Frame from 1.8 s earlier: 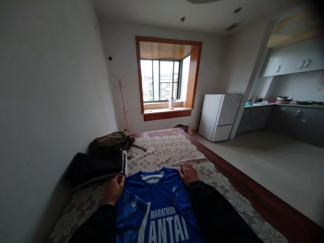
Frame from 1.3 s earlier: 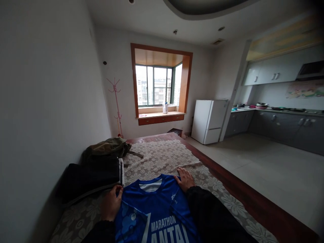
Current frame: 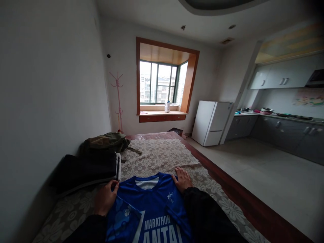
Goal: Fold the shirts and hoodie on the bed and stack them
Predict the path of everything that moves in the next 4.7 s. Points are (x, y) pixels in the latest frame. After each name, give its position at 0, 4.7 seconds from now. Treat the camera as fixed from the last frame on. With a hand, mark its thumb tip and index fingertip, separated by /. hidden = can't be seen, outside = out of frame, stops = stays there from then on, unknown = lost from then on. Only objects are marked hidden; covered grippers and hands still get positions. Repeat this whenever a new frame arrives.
blue marathon T-shirt: (151, 213) outside
left hand: (118, 184)/(119, 184) outside
right hand: (174, 175)/(175, 169) outside

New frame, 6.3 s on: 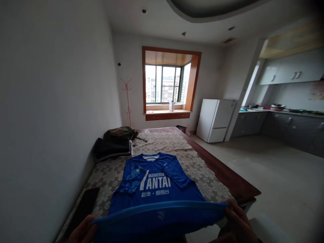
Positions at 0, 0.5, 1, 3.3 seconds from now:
blue marathon T-shirt: hidden hidden (162, 215) (157, 192)

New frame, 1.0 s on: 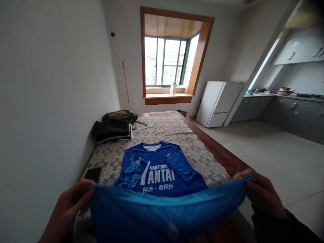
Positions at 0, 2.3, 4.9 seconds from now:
blue marathon T-shirt: (162, 192) (157, 173) (155, 180)
right hand: (245, 180)/(239, 181) (172, 224)/(169, 232) (225, 183)/(223, 182)

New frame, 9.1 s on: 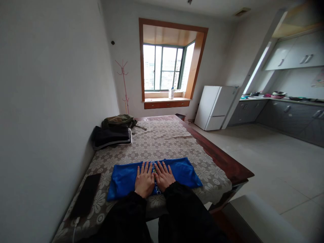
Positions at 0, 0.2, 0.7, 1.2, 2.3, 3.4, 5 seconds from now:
blue marathon T-shirt: (154, 177) (154, 177) (154, 177) (154, 177) (154, 177) (154, 177) (153, 185)
left hand: (152, 175)/(152, 164) (153, 175)/(152, 164) (153, 176)/(153, 165) (153, 178)/(153, 167) (153, 176)/(154, 165) (123, 177)/(120, 167) (112, 213)/(115, 207)
right hand: (155, 176)/(154, 165) (155, 174)/(155, 165) (156, 175)/(156, 166) (156, 178)/(156, 168) (155, 176)/(156, 166) (183, 167)/(184, 160) (122, 221)/(117, 214)

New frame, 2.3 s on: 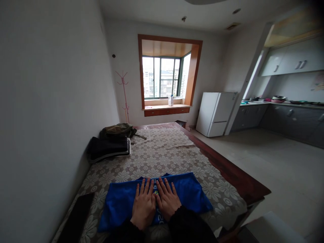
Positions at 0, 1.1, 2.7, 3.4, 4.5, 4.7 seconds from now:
blue marathon T-shirt: (155, 199) (155, 199) (153, 209) (143, 210) (167, 205) (167, 206)
left hand: (153, 195)/(154, 181) (119, 197)/(116, 185) outside/(107, 239) (89, 208)/(91, 196) (148, 238)/(153, 235) (145, 240)/(151, 236)
right hand: (156, 194)/(156, 182) (188, 183)/(187, 173) outside (158, 222)/(151, 207) (191, 211)/(181, 188) (192, 212)/(183, 187)

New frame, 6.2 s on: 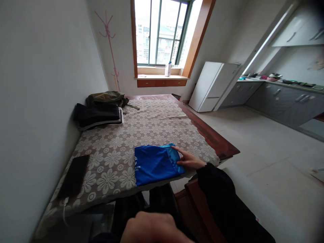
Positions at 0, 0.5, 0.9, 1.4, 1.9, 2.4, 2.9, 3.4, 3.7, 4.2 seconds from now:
right hand: (177, 164)/(172, 148) (177, 161)/(173, 148) (137, 166)/(134, 155) (133, 160)/(131, 148) (153, 156)/(151, 146) (172, 164)/(168, 154) (175, 176)/(172, 188) (176, 173)/(173, 184) (176, 170)/(178, 184) (176, 175)/(178, 190)

